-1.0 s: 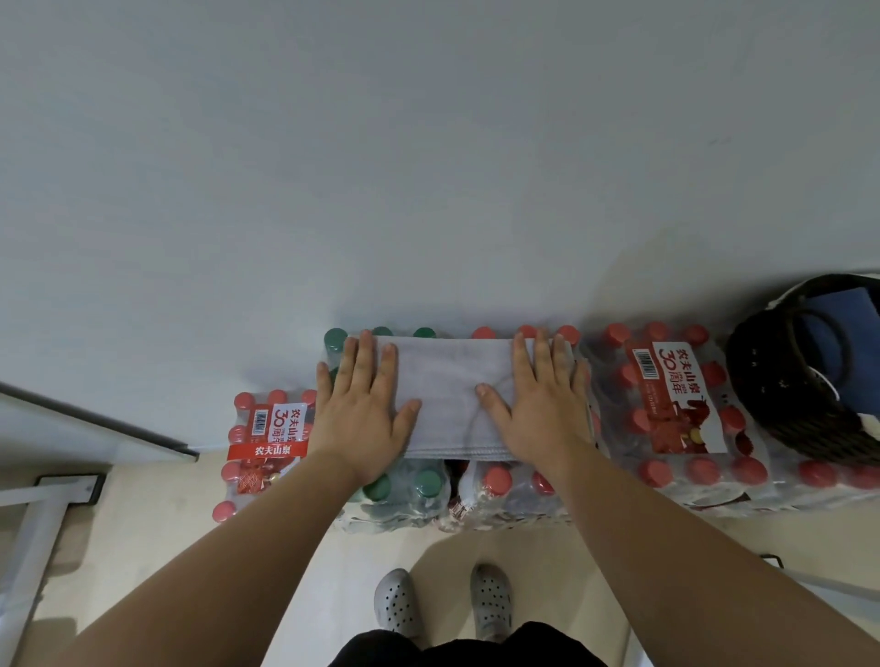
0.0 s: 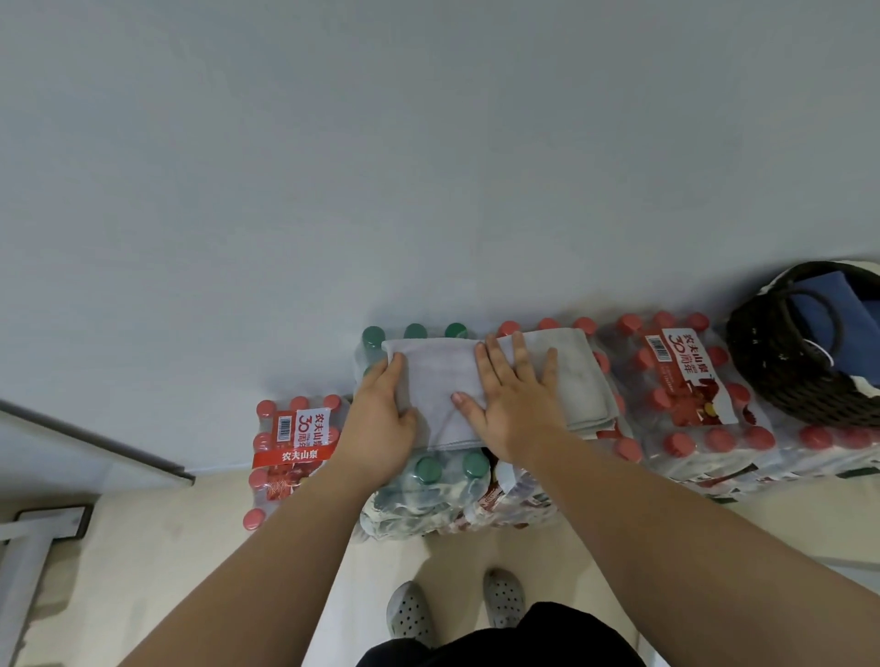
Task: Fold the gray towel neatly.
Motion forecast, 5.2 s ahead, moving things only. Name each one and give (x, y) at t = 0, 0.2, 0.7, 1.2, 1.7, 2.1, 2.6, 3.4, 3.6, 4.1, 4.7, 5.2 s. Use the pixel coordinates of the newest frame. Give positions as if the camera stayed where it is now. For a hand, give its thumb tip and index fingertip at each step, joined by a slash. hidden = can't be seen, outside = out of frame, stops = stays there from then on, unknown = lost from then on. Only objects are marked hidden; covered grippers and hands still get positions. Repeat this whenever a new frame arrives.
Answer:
gray towel: (492, 389) (495, 387) (564, 381) (546, 379) (541, 385) (538, 391) (538, 391) (532, 379) (528, 370) (548, 366) (581, 369) (581, 369)
left hand: (405, 407)/(395, 350) (406, 405)/(400, 345) (539, 362)/(544, 295) (612, 401)/(615, 362) (608, 385)/(569, 331) (617, 415)/(579, 331) (553, 374)/(511, 331) (527, 352)/(509, 344) (517, 338)/(497, 324) (553, 336)/(544, 322) (629, 377)/(590, 331) (612, 382)/(584, 339)
right hand: (456, 390)/(483, 341) (468, 388)/(486, 340) (628, 345)/(594, 334) (615, 358)/(593, 341) (606, 397)/(589, 340) (581, 374)/(575, 325) (576, 381)/(575, 319) (546, 390)/(550, 334) (568, 430)/(536, 370) (591, 431)/(543, 380) (615, 417)/(584, 395) (615, 391)/(591, 327)

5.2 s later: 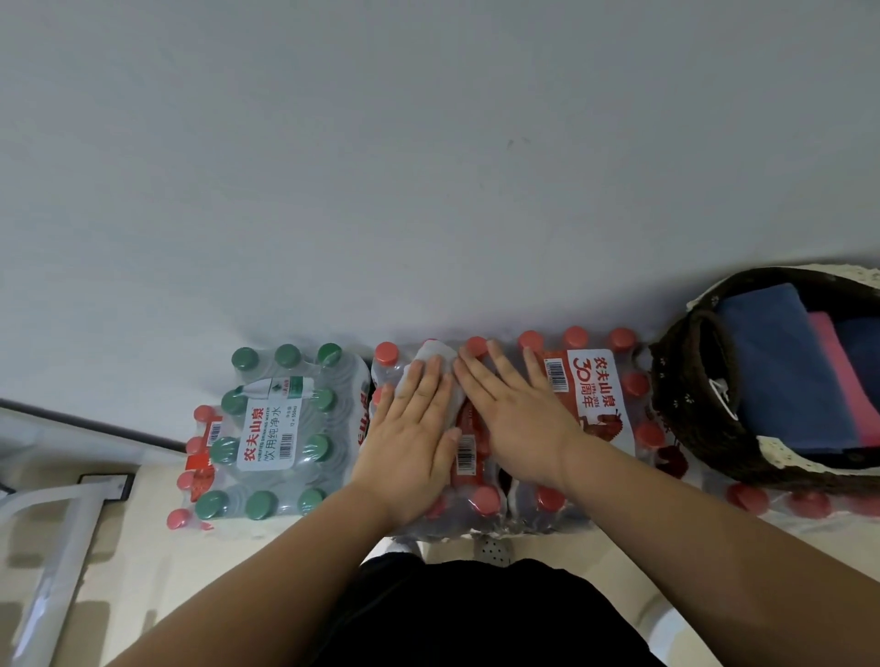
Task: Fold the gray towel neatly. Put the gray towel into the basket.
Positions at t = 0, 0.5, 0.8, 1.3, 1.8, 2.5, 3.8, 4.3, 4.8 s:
gray towel: (426, 406) (424, 401) (423, 403) (496, 401) outside (854, 368) (846, 372) stops
left hand: (453, 425)/(446, 369) (452, 431)/(455, 370) (445, 430)/(453, 368) (527, 427)/(529, 348) outside (822, 399)/(799, 315) (842, 410)/(784, 290) (839, 399)/(798, 299) (825, 414)/(783, 309)
right hand: (491, 426)/(458, 354) (453, 396)/(461, 350) (442, 394)/(462, 352) (546, 342)/(585, 282) outside (862, 346)/(850, 291) (840, 419)/(815, 313) (849, 393)/(815, 311) (805, 386)/(793, 314)

